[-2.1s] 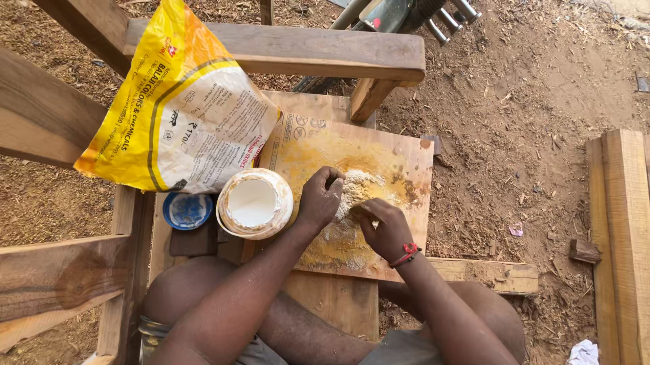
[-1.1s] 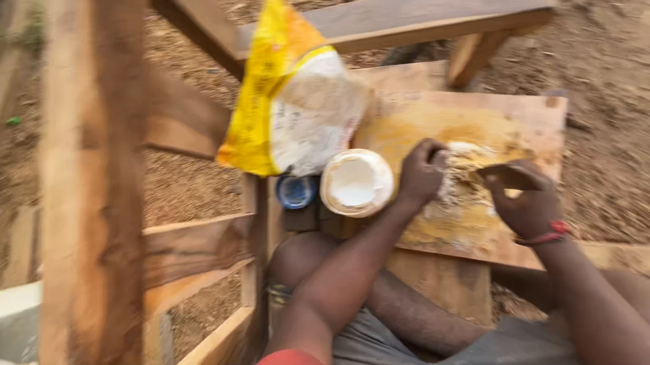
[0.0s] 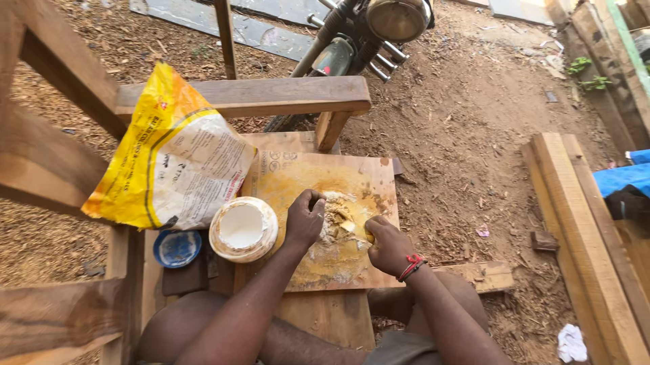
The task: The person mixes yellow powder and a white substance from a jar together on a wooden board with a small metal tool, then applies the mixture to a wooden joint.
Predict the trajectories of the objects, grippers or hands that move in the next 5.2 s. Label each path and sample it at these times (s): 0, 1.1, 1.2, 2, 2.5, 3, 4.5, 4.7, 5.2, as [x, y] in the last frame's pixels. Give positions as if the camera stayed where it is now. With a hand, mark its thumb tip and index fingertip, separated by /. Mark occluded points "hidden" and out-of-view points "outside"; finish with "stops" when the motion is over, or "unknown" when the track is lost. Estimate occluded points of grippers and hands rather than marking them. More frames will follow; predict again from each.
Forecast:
flat metal scraper blade: [356, 231] [351, 244] [349, 242] [358, 243] [352, 236] [352, 238] [356, 234] [362, 226] [344, 235]
right hand: [373, 246]/[371, 235] [358, 251]/[347, 233] [355, 254]/[344, 233] [360, 258]/[353, 233] [355, 250]/[350, 229] [356, 253]/[351, 233] [364, 247]/[355, 227] [376, 243]/[359, 234] [361, 249]/[344, 230]

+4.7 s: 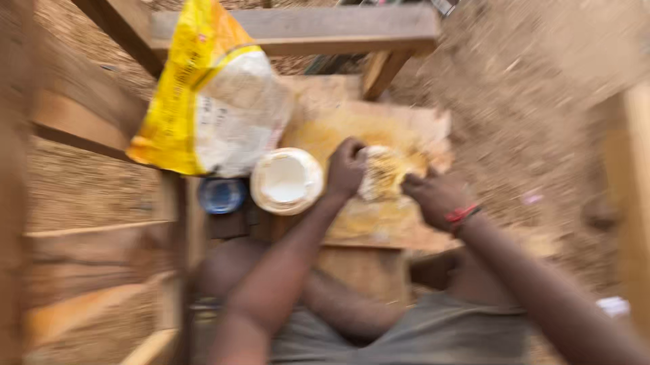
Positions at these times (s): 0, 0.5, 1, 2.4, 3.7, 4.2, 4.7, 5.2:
flat metal scraper blade: [408, 185] [388, 193] [393, 195] [408, 189] [396, 199] [395, 186] [387, 179] [406, 192]
left hand: [366, 151]/[364, 151] [363, 152]/[364, 150] [369, 156]/[370, 156] [372, 148]/[370, 146] [373, 157]/[371, 159] [367, 155]/[365, 155] [370, 156]/[368, 156] [381, 154]/[379, 154]
right hand: [422, 204]/[403, 193] [405, 208]/[387, 188] [395, 211]/[395, 194] [404, 187]/[412, 188] [397, 205]/[397, 189] [395, 202]/[396, 185] [403, 193]/[387, 183] [410, 212]/[408, 189]

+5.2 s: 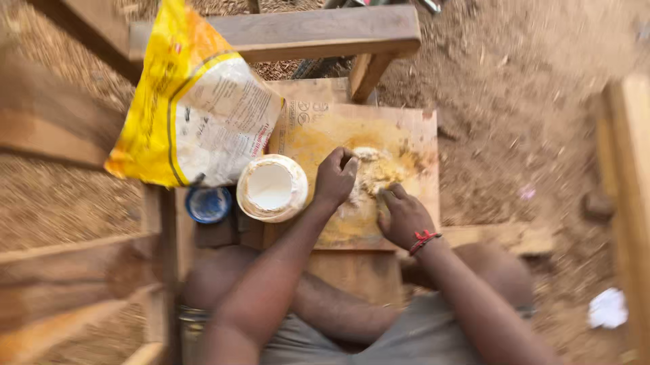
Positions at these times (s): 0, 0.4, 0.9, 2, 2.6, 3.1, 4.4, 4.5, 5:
flat metal scraper blade: [381, 200] [378, 217] [384, 186] [390, 197] [383, 192] [369, 195] [395, 201] [399, 197] [390, 189]
right hand: [385, 221]/[383, 197] [376, 223]/[378, 205] [384, 194]/[390, 184] [385, 206]/[383, 193] [381, 219]/[379, 202] [390, 202]/[375, 201] [387, 191]/[393, 198] [392, 204]/[400, 208] [383, 194]/[391, 191]

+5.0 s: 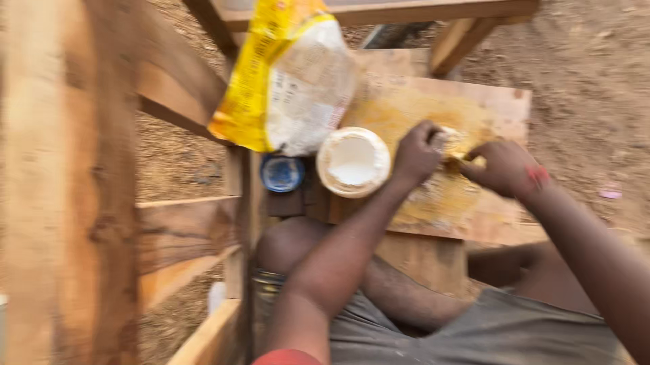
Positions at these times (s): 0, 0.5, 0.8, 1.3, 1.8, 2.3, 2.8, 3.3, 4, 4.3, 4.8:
flat metal scraper blade: [465, 162] [461, 189] [452, 187] [455, 185] [462, 185] [454, 176] [436, 200] [440, 189] [455, 201] [479, 181] [467, 184]
round blue jar lid: [281, 171] [281, 171] [281, 171] [281, 171] [281, 171] [281, 171] [281, 171] [281, 171] [281, 171] [281, 171] [257, 150]
left hand: [442, 131]/[437, 132] [431, 130]/[426, 132] [427, 131]/[422, 133] [417, 134]/[410, 137] [421, 134]/[418, 131] [423, 131]/[422, 133] [429, 130]/[426, 132] [422, 136]/[419, 139] [440, 211]/[438, 198] [402, 204]/[396, 201] [270, 166]/[253, 150]
right hand: [457, 167]/[465, 164] [451, 202]/[454, 189] [441, 188]/[446, 188] [442, 197]/[444, 184] [451, 198]/[455, 188] [447, 172]/[458, 179] [439, 184]/[447, 197] [436, 212]/[438, 196] [457, 182]/[450, 176] [472, 171]/[480, 160] [505, 140]/[506, 135]

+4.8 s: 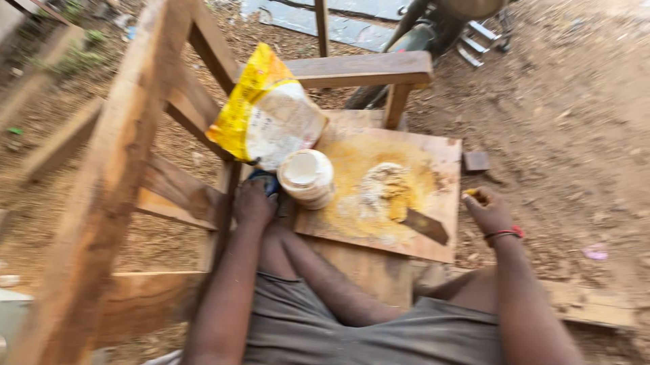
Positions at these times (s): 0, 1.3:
round blue jar lid: [264, 182] [363, 180]
left hand: [271, 194]/[261, 181] [367, 229]/[361, 204]
right hand: [463, 195]/[467, 193] [429, 192]/[434, 187]

